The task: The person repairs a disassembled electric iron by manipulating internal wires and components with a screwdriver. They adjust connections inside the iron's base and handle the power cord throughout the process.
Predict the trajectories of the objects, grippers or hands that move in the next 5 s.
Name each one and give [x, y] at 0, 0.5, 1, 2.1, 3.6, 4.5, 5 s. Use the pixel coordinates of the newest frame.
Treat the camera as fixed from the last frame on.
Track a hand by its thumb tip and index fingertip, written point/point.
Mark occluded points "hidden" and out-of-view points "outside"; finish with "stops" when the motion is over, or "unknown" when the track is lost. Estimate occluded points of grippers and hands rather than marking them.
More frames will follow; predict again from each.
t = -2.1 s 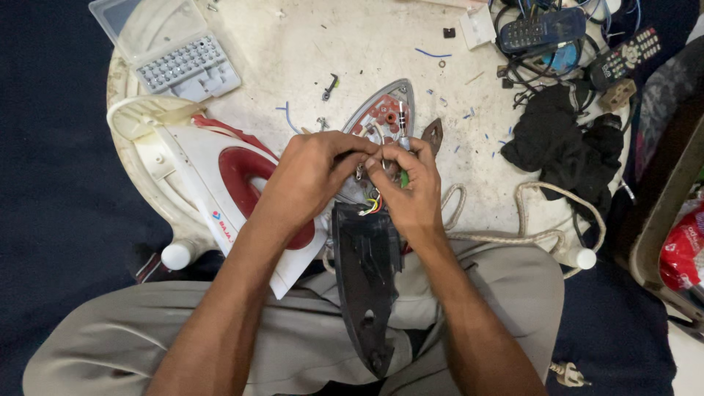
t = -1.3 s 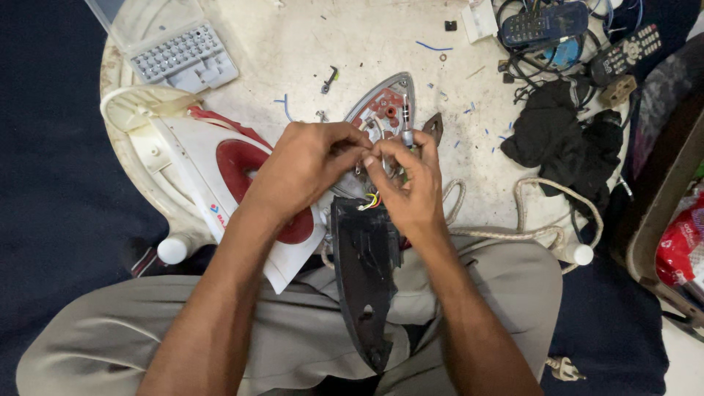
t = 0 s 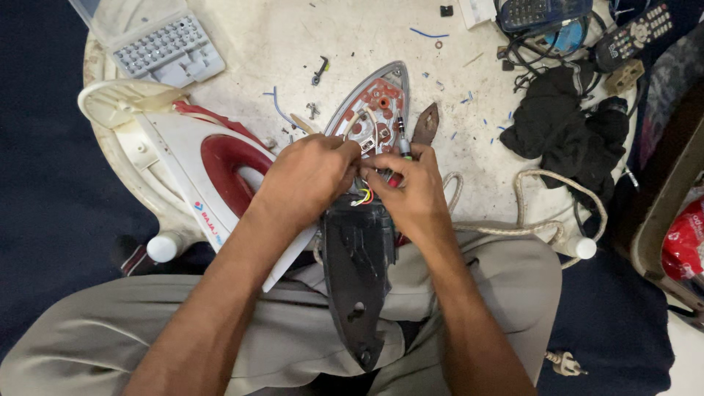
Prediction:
green-handled screwdriver: [404, 148] [403, 146] [400, 146] [404, 171] [392, 142] [390, 155] [375, 218]
opened iron base with soleplate: [367, 143] [367, 143] [366, 142] [366, 138] [362, 130] [367, 133] [356, 175]
left hand: [352, 171]/[348, 163] [348, 167]/[350, 161] [346, 167]/[347, 162] [355, 165]/[351, 160] [348, 163]/[341, 154] [341, 176]/[345, 163] [335, 216]/[337, 205]
right hand: [366, 174]/[371, 159] [369, 176]/[371, 160] [367, 174]/[371, 160] [394, 181]/[397, 154] [377, 152]/[388, 138] [373, 168]/[381, 158] [364, 226]/[366, 215]

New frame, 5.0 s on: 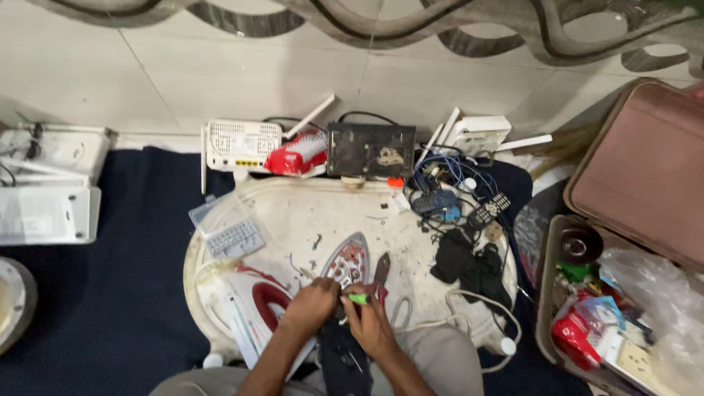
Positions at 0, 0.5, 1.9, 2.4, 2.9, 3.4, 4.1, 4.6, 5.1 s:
green-handled screwdriver: [354, 298] [359, 293] [352, 286] [349, 283] [346, 280] [340, 286] [341, 278] stops
left hand: [332, 302]/[333, 295] [335, 296]/[335, 288] [335, 293]/[333, 284] [334, 293]/[332, 283] [332, 290]/[329, 280] [330, 293]/[330, 283] [332, 287]/[332, 274] stops
right hand: [347, 304]/[349, 297] [348, 298]/[351, 290] [339, 296]/[344, 285] [349, 297]/[337, 282] [334, 290]/[344, 285] [332, 292]/[342, 290] [334, 288]/[343, 283] stops

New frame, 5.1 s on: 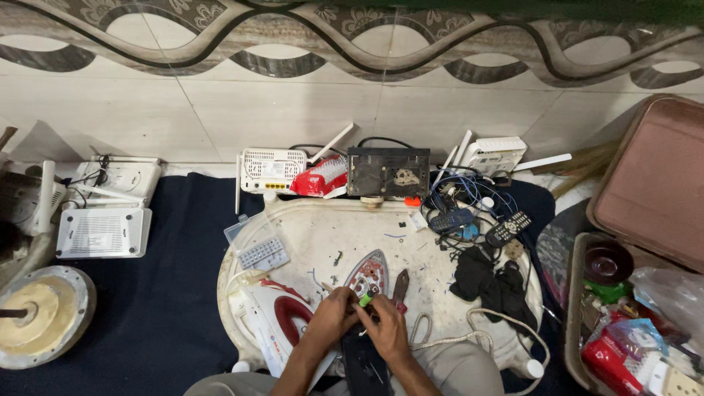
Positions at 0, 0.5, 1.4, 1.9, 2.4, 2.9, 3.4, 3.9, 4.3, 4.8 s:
left hand: [357, 313]/[354, 301] [355, 312]/[356, 300] [355, 311]/[354, 301] [349, 303]/[351, 293] [369, 303]/[366, 293] [358, 309]/[355, 297] [361, 310]/[360, 303] [367, 310]/[367, 300] [379, 313]/[377, 303] [372, 310]/[369, 299]
right hand: [358, 308]/[367, 305] [357, 307]/[366, 306] [355, 307]/[367, 306] [359, 308]/[362, 300] [361, 318]/[362, 312] [361, 322]/[363, 304] [359, 322]/[361, 311] [365, 319]/[365, 311] [360, 321]/[364, 307] [359, 315]/[361, 305]

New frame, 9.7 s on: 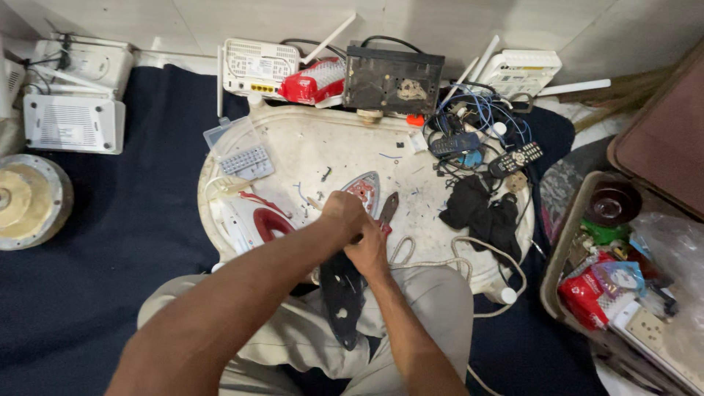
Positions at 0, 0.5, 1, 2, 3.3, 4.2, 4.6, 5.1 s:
left hand: [350, 230]/[350, 224] [348, 230]/[344, 220] [349, 230]/[349, 225] [351, 224]/[349, 218] [351, 232]/[351, 227] [372, 217]/[371, 200] [361, 192]/[363, 190] [359, 192]/[361, 194]
right hand: [340, 235]/[349, 219] [347, 237]/[351, 225] [342, 235]/[350, 217] [350, 236]/[356, 222] [348, 233]/[354, 218] [359, 223]/[367, 212] [356, 226]/[359, 216] [352, 227]/[356, 215]

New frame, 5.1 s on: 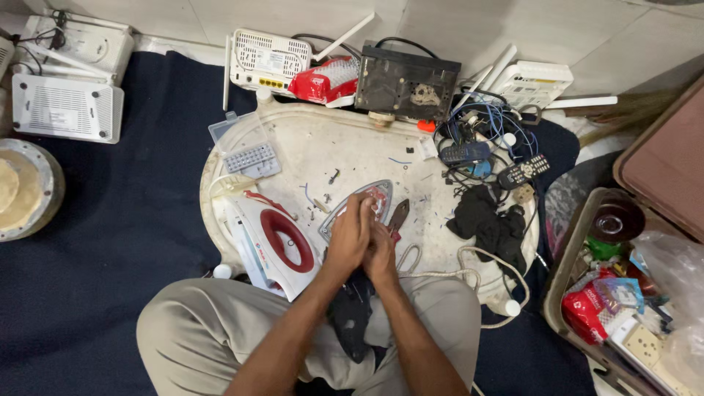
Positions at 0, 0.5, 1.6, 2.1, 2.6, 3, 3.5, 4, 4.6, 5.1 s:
green-handled screwdriver: hidden hidden hidden [360, 228] [356, 226] [364, 232] [362, 229] [368, 233] [369, 217] [395, 206]
left hand: [367, 202]/[367, 203] [356, 202]/[359, 201] [358, 200]/[364, 215] [351, 197]/[353, 220] [350, 203]/[351, 202] [351, 201]/[356, 214] [353, 200]/[357, 211] [362, 204]/[361, 218] [360, 209]/[358, 195] [338, 230]/[345, 217]
right hand: [355, 235]/[359, 222] [354, 234]/[355, 220] [357, 232]/[359, 220] [353, 232]/[357, 219] [354, 232]/[358, 219] [359, 231]/[361, 217] [353, 235]/[358, 219] [354, 233]/[360, 223] [363, 230]/[368, 221] [384, 219]/[379, 218]

